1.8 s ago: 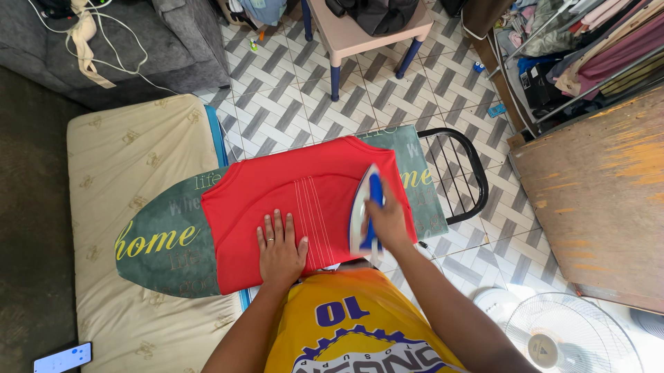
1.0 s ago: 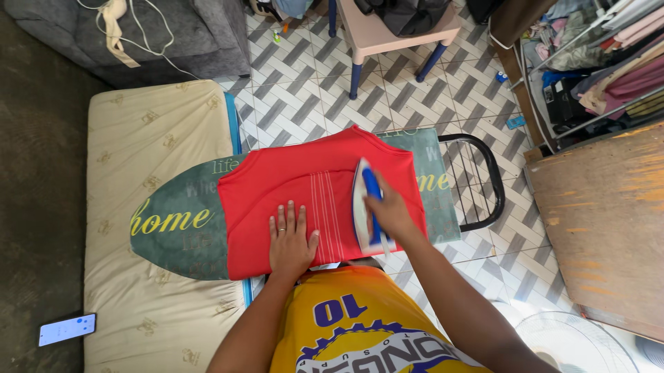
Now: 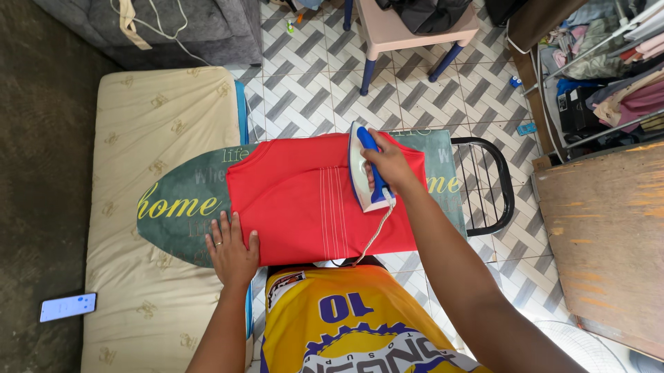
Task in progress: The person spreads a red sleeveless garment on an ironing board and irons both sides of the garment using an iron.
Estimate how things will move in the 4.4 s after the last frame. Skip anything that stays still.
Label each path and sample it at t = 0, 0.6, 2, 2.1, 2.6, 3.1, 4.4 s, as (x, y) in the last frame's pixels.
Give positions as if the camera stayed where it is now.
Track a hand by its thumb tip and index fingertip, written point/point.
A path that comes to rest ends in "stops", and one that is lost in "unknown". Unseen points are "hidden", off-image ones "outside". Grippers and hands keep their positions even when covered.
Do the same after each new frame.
blue and white iron: (368, 169) (356, 167) (397, 223) (403, 234) (435, 229) (424, 194) (363, 181)
left hand: (254, 232)/(233, 213) (249, 228)/(229, 209) (267, 227)/(244, 207) (295, 227)/(277, 204) (324, 221)/(311, 197) stops
right hand: (364, 157)/(369, 132) (353, 158)/(357, 131) (395, 219)/(399, 188) (405, 237)/(405, 208) (437, 229)/(437, 199) (422, 188)/(433, 162) (359, 170)/(365, 144)

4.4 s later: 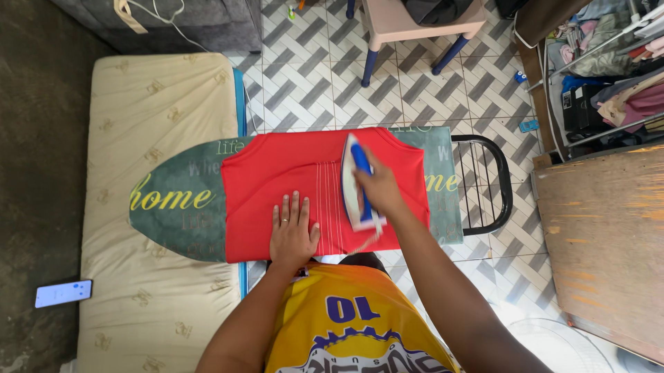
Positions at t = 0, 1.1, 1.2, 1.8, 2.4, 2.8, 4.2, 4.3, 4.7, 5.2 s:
blue and white iron: (360, 184) (335, 192) (335, 171) (312, 167) (284, 180) (256, 194) (274, 232) (257, 230) (267, 243) (258, 250)
red sleeveless garment: (324, 195) (324, 195) (324, 195) (336, 199) (335, 202) (337, 191) stops
left hand: (316, 225)/(304, 199) (271, 223)/(250, 200) (259, 213)/(238, 193) (231, 165)/(230, 161) (233, 167)/(232, 164) (233, 172)/(229, 165) (239, 246)/(234, 246) (237, 245)/(235, 244) (229, 239)/(230, 238) (214, 244)/(217, 242)
right hand: (356, 173)/(363, 147) (334, 182)/(342, 155) (329, 159)/(336, 136) (306, 158)/(321, 134) (280, 172)/(294, 146) (251, 194)/(251, 163) (277, 240)/(255, 213) (255, 235)/(235, 208) (270, 251)/(244, 227) (255, 260)/(219, 233)

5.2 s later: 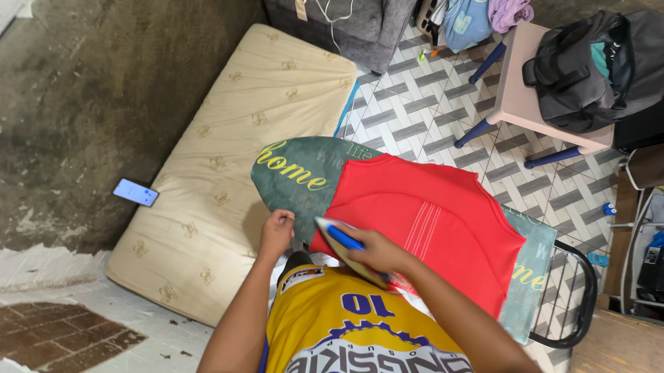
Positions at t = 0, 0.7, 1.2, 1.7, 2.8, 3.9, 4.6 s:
blue and white iron: (350, 249) (344, 261) (347, 256) (355, 233) (353, 204) (401, 264) (398, 264)
left hand: (291, 217)/(293, 217) (291, 215)/(292, 216) (291, 214)/(293, 215) (290, 211)/(293, 213) (291, 211)/(295, 214) (292, 211)/(295, 212) (314, 222)/(318, 218)
right hand: (342, 255)/(326, 216) (340, 277)/(324, 249) (343, 268)/(330, 231) (354, 229)/(360, 199) (351, 195)/(361, 170) (407, 277)/(381, 245) (398, 271)/(387, 235)

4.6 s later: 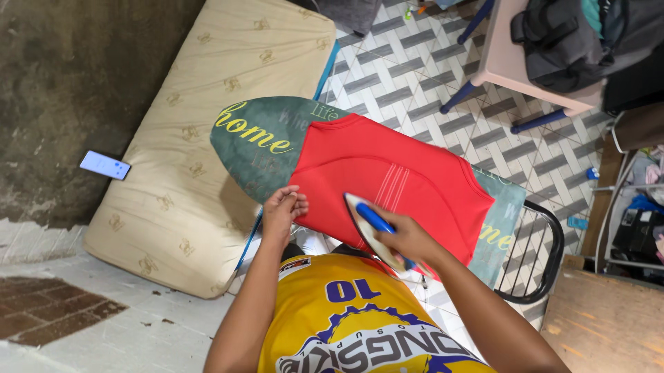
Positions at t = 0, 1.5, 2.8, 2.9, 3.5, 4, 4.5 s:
blue and white iron: (378, 232) (413, 192) (442, 233) (440, 254) (458, 266) (478, 266) (496, 253)
left hand: (293, 194)/(297, 190) (367, 221)/(365, 187) (403, 229)/(399, 201) (405, 229)/(400, 199) (409, 228)/(404, 198) (409, 228)/(404, 199) (431, 231)/(424, 201)
right hand: (378, 239)/(366, 203) (419, 183)/(435, 163) (456, 228)/(472, 204) (454, 251)/(470, 226) (477, 269)/(488, 247) (499, 265)/(512, 244) (520, 250)/(530, 239)

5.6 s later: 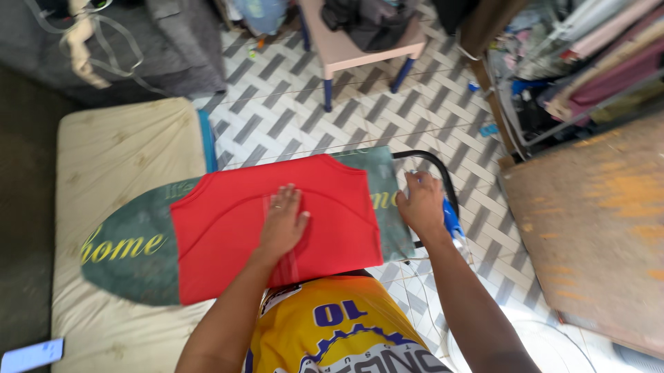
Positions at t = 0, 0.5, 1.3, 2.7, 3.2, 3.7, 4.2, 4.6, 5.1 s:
blue and white iron: (448, 220) (448, 220) (448, 220) (448, 220) (448, 220) (448, 220) (448, 220) (421, 200) (396, 216)
red sleeveless garment: (275, 226) (284, 223) (272, 223) (270, 222) (271, 224) (261, 224) (269, 217) stops
left hand: (306, 212)/(295, 190) (190, 227)/(165, 223) (157, 172)/(162, 173) (189, 279)/(193, 275) (185, 301)/(186, 302) (216, 251)/(201, 237) (266, 255)/(243, 233) (362, 242)/(358, 212) (301, 229)/(290, 208)
right hand: (400, 195)/(408, 177) (366, 186)/(376, 189) (371, 144)/(372, 147) (370, 246)/(372, 246) (378, 258)/(380, 259) (340, 223)/(350, 203) (367, 240)/(375, 217) (424, 195)/(431, 173) (397, 226)/(410, 184)

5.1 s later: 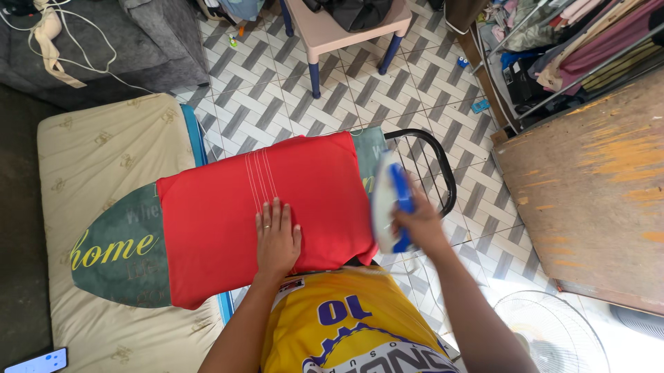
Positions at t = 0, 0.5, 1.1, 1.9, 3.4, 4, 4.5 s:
blue and white iron: (392, 204) (379, 201) (344, 186) (360, 229) (374, 177) (371, 166) (373, 231)
right hand: (394, 215)/(404, 172) (377, 197)/(385, 168) (334, 180)/(336, 151) (358, 235)/(354, 201) (368, 170)/(377, 143) (363, 156)/(370, 129) (367, 232)/(368, 201)

